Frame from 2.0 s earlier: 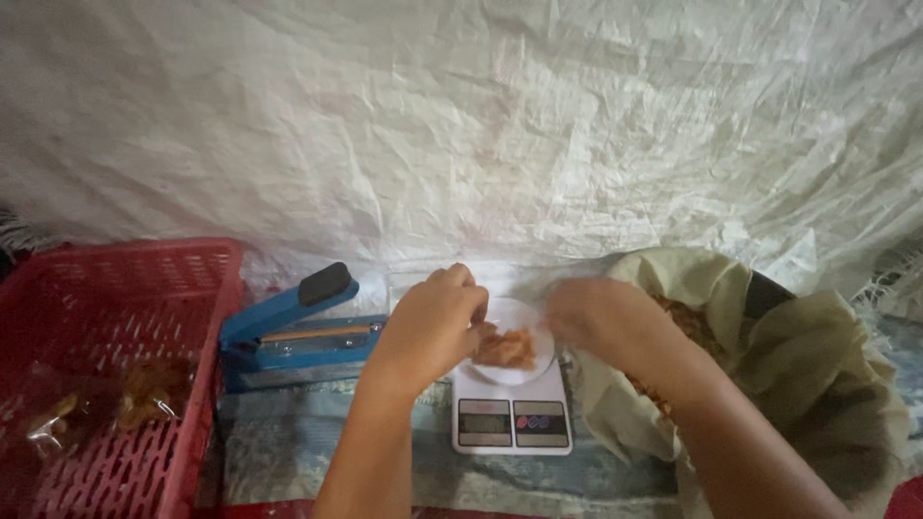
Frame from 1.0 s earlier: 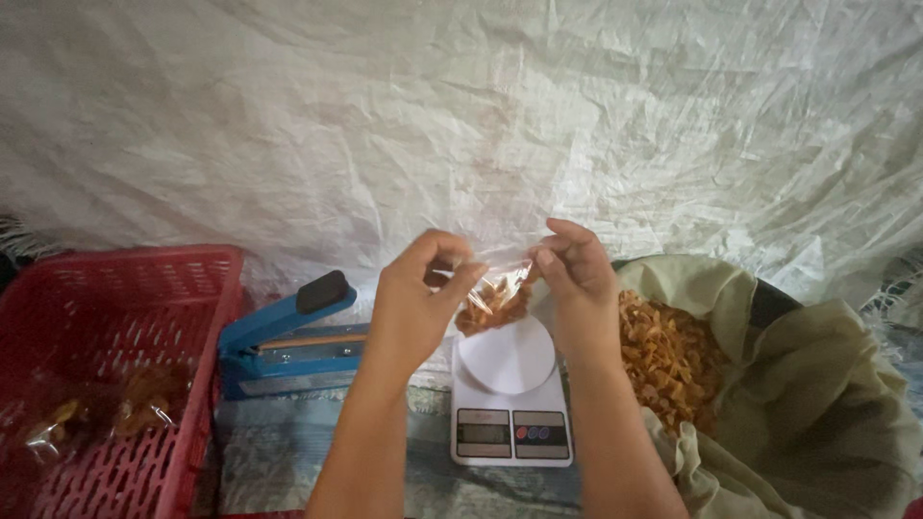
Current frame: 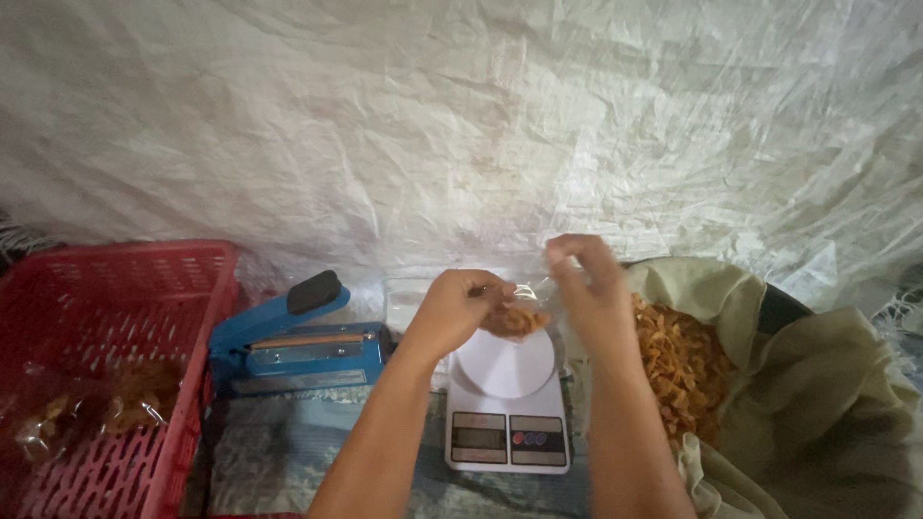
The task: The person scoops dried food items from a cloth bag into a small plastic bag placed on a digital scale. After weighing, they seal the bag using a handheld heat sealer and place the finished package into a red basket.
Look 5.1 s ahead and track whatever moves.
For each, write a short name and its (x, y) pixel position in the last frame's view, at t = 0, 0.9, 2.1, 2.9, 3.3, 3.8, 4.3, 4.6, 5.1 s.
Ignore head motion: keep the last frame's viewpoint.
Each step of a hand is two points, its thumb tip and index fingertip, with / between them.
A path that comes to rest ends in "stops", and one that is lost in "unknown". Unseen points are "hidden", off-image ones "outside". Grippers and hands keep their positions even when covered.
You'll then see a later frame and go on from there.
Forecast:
clear plastic bag of dried chips: (515, 310) (515, 305) (499, 277) (512, 281) (494, 273) (496, 278) (500, 281) (500, 282) (520, 273)
left hand: (505, 290)/(513, 295) (504, 280)/(513, 290) (450, 234)/(461, 239) (474, 249)/(481, 242) (453, 238)/(463, 237) (468, 241)/(479, 239) (468, 241)/(478, 240) (469, 240)/(480, 234) (494, 256)/(502, 249)
right hand: (548, 254)/(551, 250) (573, 255)/(563, 255) (536, 257)/(525, 259) (553, 240)/(536, 237) (522, 260)/(517, 243) (523, 257)/(516, 247) (550, 246)/(528, 244) (536, 249)/(520, 241) (570, 243)/(553, 237)

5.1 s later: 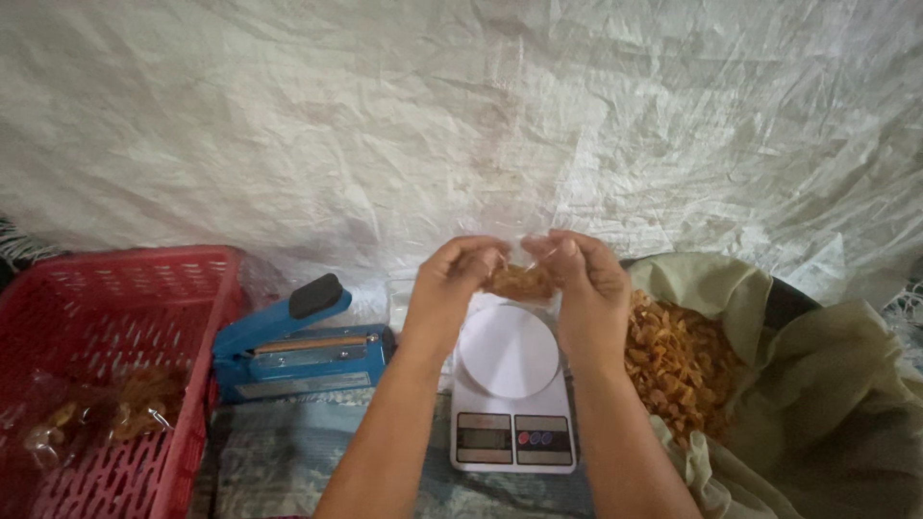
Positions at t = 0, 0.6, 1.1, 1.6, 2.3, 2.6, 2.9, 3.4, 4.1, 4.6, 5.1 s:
clear plastic bag of dried chips: (518, 272) (527, 280) (498, 275) (502, 275) (513, 283) (492, 280) (492, 276) (493, 289) (449, 304) (334, 348) (300, 350)
left hand: (492, 256)/(500, 249) (502, 257)/(510, 248) (465, 239)/(482, 238) (468, 241)/(481, 234) (478, 247)/(490, 242) (458, 239)/(471, 237) (451, 239)/(465, 236) (461, 240)/(473, 242) (305, 147)/(318, 138) (320, 371)/(333, 366) (292, 352)/(313, 355)
right hand: (567, 242)/(551, 236) (576, 246)/(555, 240) (532, 256)/(532, 228) (571, 243)/(545, 228) (555, 247)/(533, 248) (560, 255)/(535, 255) (553, 255)/(530, 254) (536, 255)/(516, 251) (453, 274)/(438, 264) (324, 341)/(305, 329) (338, 370)/(308, 359)

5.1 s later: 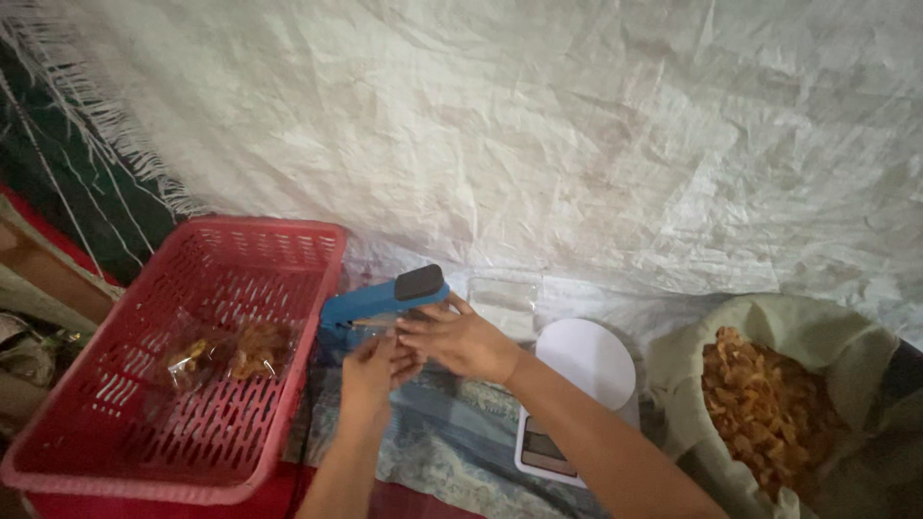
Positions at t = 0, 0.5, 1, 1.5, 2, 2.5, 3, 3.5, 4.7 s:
clear plastic bag of dried chips: (397, 332) (385, 328) (388, 330) (392, 325) (395, 326) (400, 325) (400, 304) stops
left hand: (389, 333)/(406, 338) (385, 333)/(403, 338) (391, 342)/(379, 329) (404, 347)/(375, 334) (406, 344)/(374, 331) (412, 346)/(377, 330) (411, 348)/(377, 333) (380, 347)/(380, 351) (404, 342)/(413, 348)
right hand: (430, 357)/(404, 342) (413, 334)/(392, 317) (402, 344)/(374, 319) (426, 348)/(400, 318) (439, 350)/(416, 313) (416, 304)/(406, 278) (436, 327)/(425, 299) (438, 324)/(427, 302) (429, 323)/(416, 294)

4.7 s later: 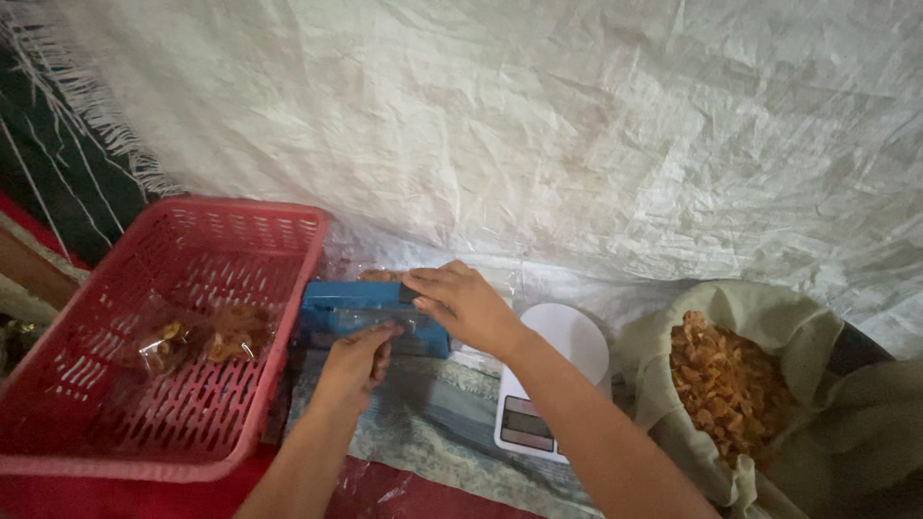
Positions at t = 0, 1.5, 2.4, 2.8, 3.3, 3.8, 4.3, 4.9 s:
clear plastic bag of dried chips: (382, 288) (379, 290) (383, 289) (384, 287) (382, 286) (381, 282) (410, 295) (564, 297)
left hand: (388, 327)/(397, 334) (394, 326)/(392, 338) (370, 324)/(384, 328) (386, 320)/(397, 329) (386, 317)/(399, 326) (386, 317)/(399, 322) (416, 300)/(429, 301) (530, 267)/(516, 239)
right hand: (415, 306)/(403, 278) (413, 312)/(397, 287) (420, 308)/(407, 285) (420, 307)/(409, 285) (417, 307)/(406, 284) (415, 303)/(403, 280) (450, 295)/(450, 237) (576, 306)/(564, 282)

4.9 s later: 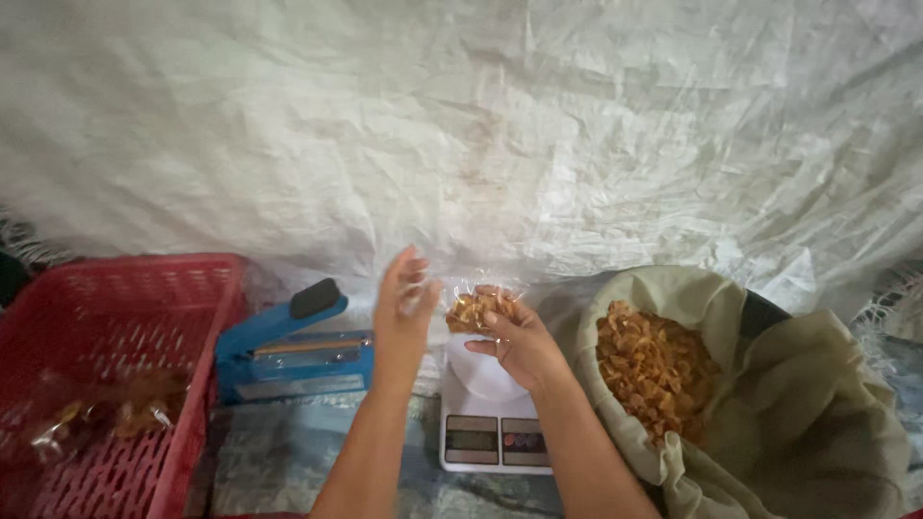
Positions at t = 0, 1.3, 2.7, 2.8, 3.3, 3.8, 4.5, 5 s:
clear plastic bag of dried chips: (482, 306) (120, 292) (166, 349) stops
small clear plastic bag: hidden (414, 307) (436, 311) (463, 301) (502, 292) (516, 283) (506, 305) (514, 312)
left hand: (435, 282)/(421, 257) (66, 276)/(76, 266) (416, 281)/(430, 272) (430, 285)/(445, 275) (480, 269)/(473, 292) (492, 264)/(484, 289) (504, 273)/(491, 303) (519, 291)/(496, 298)
right hand: (490, 313)/(478, 291) (466, 315)/(459, 308) (496, 303)/(484, 305) (516, 293)/(503, 290) (552, 288)/(539, 283) (558, 290)/(544, 286) (523, 297)/(528, 294) (521, 299)/(521, 292)

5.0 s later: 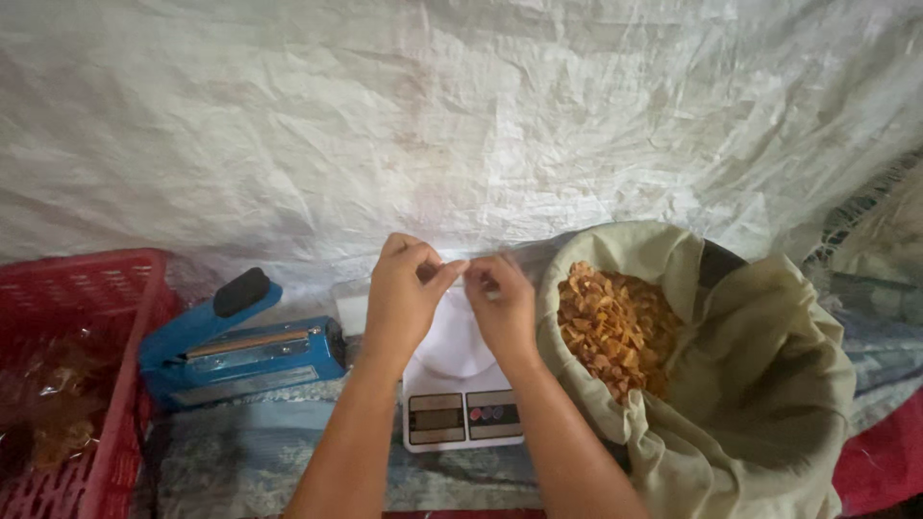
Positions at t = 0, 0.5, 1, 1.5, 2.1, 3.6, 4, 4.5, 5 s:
small clear plastic bag: (460, 287) (502, 264) (514, 295) (522, 299) (517, 282) (532, 294) (545, 298) (545, 299) (523, 277)
pinch of dried orange chips: hidden hidden hidden (556, 282) (522, 297) (537, 310) hidden hidden hidden
pinch of dried orange chips: hidden hidden hidden hidden hidden (617, 306) (566, 276) hidden hidden
left hand: (463, 264)/(440, 274) (474, 262)/(496, 249) (499, 290)/(510, 281) (510, 313)/(514, 288) (511, 289)/(510, 249) (528, 298)/(528, 264) (543, 320)/(538, 293) (544, 311)/(552, 270) (521, 288)/(520, 244)
right hand: (469, 272)/(467, 265) (558, 255)/(552, 239) (637, 355)/(644, 347) (564, 288)/(569, 272) (637, 315)/(634, 310) (629, 315)/(621, 302) (580, 278)/(574, 268) (544, 295)/(540, 285) (625, 328)/(632, 303)

